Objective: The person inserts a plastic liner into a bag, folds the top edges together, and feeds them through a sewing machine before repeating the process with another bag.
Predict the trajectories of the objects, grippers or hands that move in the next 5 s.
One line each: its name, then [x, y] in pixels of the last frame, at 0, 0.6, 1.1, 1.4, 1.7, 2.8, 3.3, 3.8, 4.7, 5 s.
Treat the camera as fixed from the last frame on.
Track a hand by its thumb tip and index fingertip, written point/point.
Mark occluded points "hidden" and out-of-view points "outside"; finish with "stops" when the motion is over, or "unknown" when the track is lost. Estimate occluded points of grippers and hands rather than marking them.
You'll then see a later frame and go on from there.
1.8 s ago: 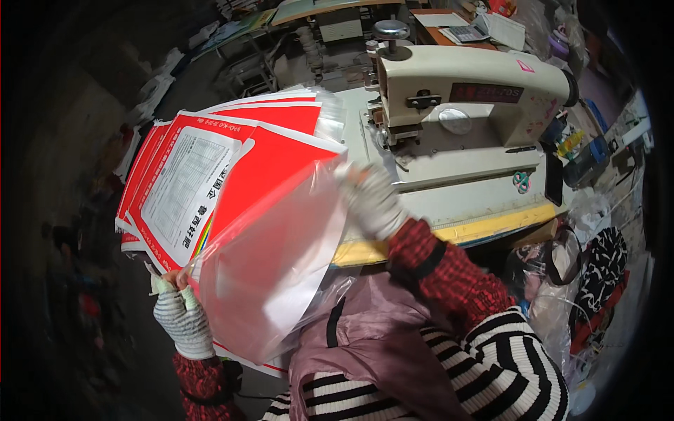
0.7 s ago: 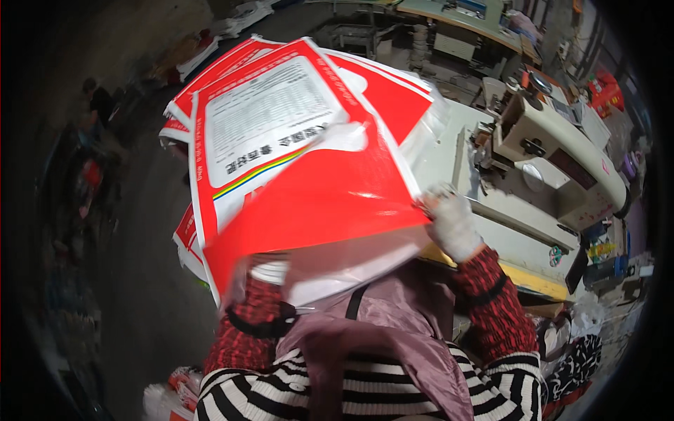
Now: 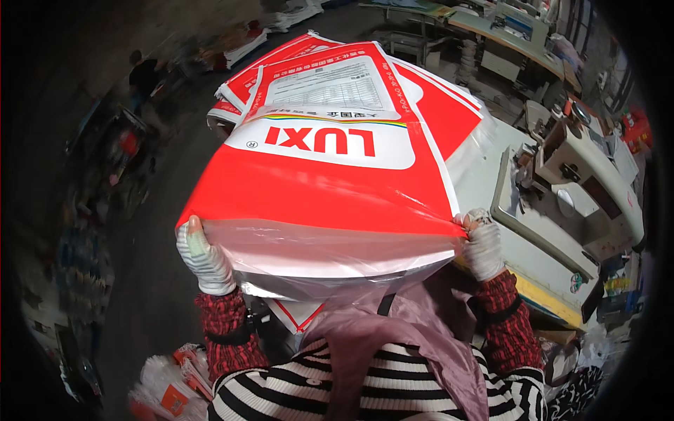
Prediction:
red and white LUXI bag with plastic liner: [321, 153] [336, 158] [425, 138] [449, 155] [438, 160] [444, 149] [441, 151] [456, 143] [468, 128] [455, 118]
left hand: [194, 219]/[203, 221] [202, 209]/[200, 214] outside/[350, 21] [483, 67]/[470, 72] [470, 103]/[460, 105] [436, 208]/[438, 203] [447, 269]/[447, 250] [471, 287]/[470, 284] [476, 211]/[475, 206] [504, 219]/[498, 209]
right hand: [465, 237]/[459, 222] [464, 246]/[458, 227] [464, 246]/[463, 246] [461, 277]/[442, 268] [459, 285]/[461, 275] [484, 211]/[485, 195] [478, 222]/[481, 212] [476, 224]/[477, 212] [483, 207]/[491, 193] [484, 201]/[487, 187]

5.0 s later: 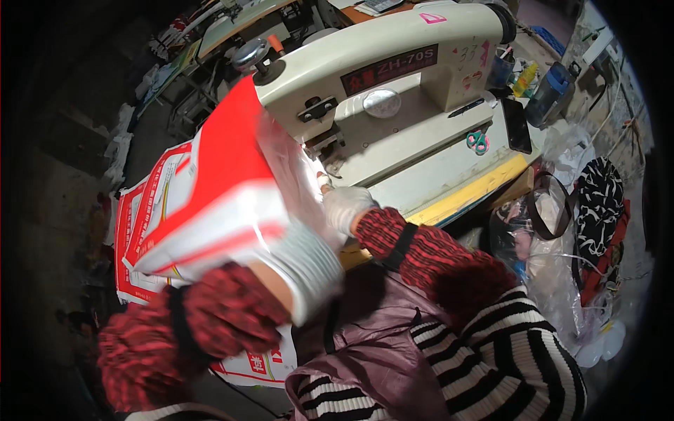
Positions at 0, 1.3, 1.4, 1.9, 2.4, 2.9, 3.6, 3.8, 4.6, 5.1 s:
red and white LUXI bag with plastic liner: [226, 195] [209, 206] [232, 210] [257, 206] [252, 204] [235, 202] [197, 197] [183, 209] [155, 298] [178, 358]
left hand: [345, 232]/[333, 226] [360, 283]/[355, 281] [356, 264]/[356, 266] [315, 253]/[307, 251] [331, 234]/[334, 214] [182, 135]/[190, 139] [146, 242]/[158, 231] [193, 279]/[205, 277] [190, 323]/[196, 325] [307, 384]/[309, 381]
right hand: [334, 203]/[329, 182] [324, 203]/[325, 197] [332, 226]/[333, 210] [331, 252]/[328, 249] [343, 205]/[335, 209] [358, 243]/[362, 244] [322, 224]/[331, 228] [311, 239]/[319, 239] [287, 318]/[294, 313] [316, 226]/[317, 228]

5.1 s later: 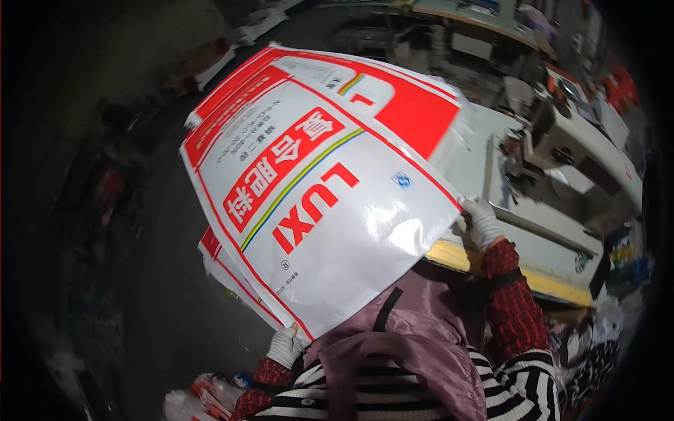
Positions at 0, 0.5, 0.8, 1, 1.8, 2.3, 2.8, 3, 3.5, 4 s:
red and white LUXI bag with plastic liner: [311, 200] [244, 277] [248, 260] [299, 313] stops
red and white LUXI bag with plastic liner: [390, 105] [390, 105] [390, 105] [390, 105] [336, 117] [349, 116] [361, 144] [372, 142] [355, 143] [338, 162]
left hand: [292, 328]/[294, 327] [286, 383]/[277, 381] [282, 358]/[274, 358] [278, 347]/[271, 346] [406, 179]/[403, 174] [356, 138]/[358, 143] [307, 203]/[298, 195] [286, 190]/[279, 175] [252, 201]/[254, 199] [225, 258]/[218, 228]
right hand: [456, 202]/[451, 204] [352, 274]/[360, 284] [356, 260]/[359, 267] [361, 260]/[359, 261] [437, 188]/[434, 190] [423, 193]/[423, 199] [433, 188]/[434, 182] [477, 163]/[485, 153] [449, 166]/[447, 159] [444, 139]/[442, 134]

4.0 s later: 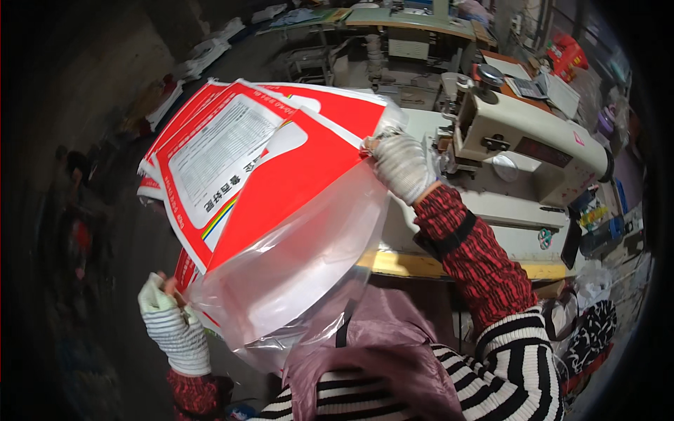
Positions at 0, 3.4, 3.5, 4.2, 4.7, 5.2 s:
red and white LUXI bag with plastic liner: [269, 200] [313, 173] [310, 172] [333, 169] [328, 183] [322, 166]
left hand: [184, 303]/[172, 277] [360, 213]/[352, 209] [355, 236]/[346, 230] [393, 302]/[405, 282] [389, 317]/[389, 308] [436, 308]/[432, 303]
right hand: [374, 155]/[372, 151] [424, 204]/[419, 202] [419, 206]/[416, 199] [424, 228]/[424, 212] [409, 233]/[410, 228] [415, 225]/[419, 211]

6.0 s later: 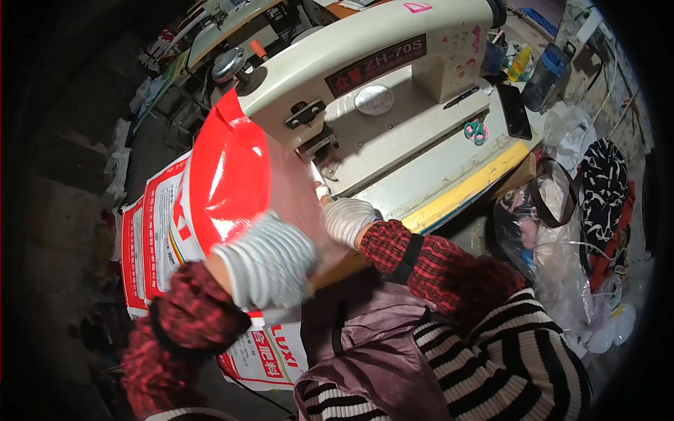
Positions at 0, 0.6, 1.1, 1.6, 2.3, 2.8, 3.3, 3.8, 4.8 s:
red and white LUXI bag with plastic liner: [232, 189] [257, 167] [230, 222] [237, 213] [235, 227] [238, 214] [241, 223] [234, 216] [152, 280]
left hand: [290, 288]/[288, 279] [265, 245]/[274, 228] [314, 231]/[321, 242] [281, 210]/[272, 182] [324, 249]/[304, 214] [323, 230]/[310, 205] [336, 226]/[333, 225] [369, 300]/[342, 291] [333, 226]/[328, 221]
right hand: [335, 212]/[328, 182] [345, 228]/[348, 232] [333, 226]/[334, 200] [331, 248]/[334, 258] [355, 271]/[356, 276] [350, 260]/[352, 256] [351, 251]/[346, 244] [338, 242]/[337, 240] [282, 266]/[285, 242]

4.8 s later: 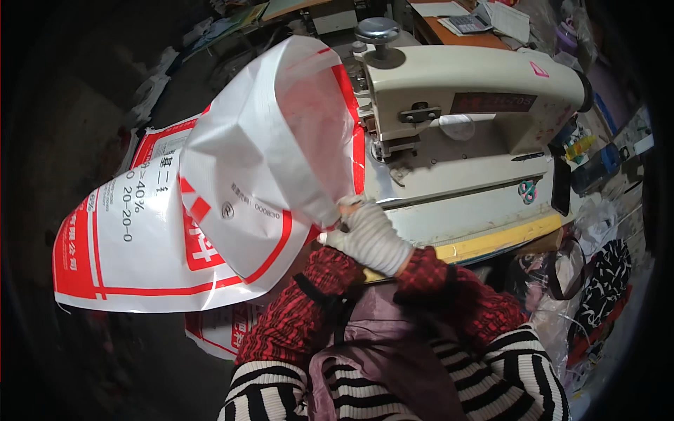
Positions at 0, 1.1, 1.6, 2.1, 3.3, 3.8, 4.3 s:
red and white LUXI bag with plastic liner: [221, 200] [235, 278] [221, 313] [248, 337] [205, 286] [205, 286] hidden
red and white LUXI bag with plastic liner: [168, 142] [168, 142] [168, 142] [168, 142] [224, 183] [224, 189] [246, 234]
left hand: [381, 218]/[375, 211] [186, 320]/[195, 316] [279, 383]/[282, 383] [318, 398]/[318, 398] [305, 202]/[304, 202] [247, 223]/[248, 220] [200, 303]/[199, 305]
right hand: [330, 237]/[339, 215] [358, 261]/[355, 255] [348, 279]/[355, 280] [323, 294]/[332, 303] [344, 206]/[344, 203] [291, 297]/[291, 284] [337, 193]/[344, 192]

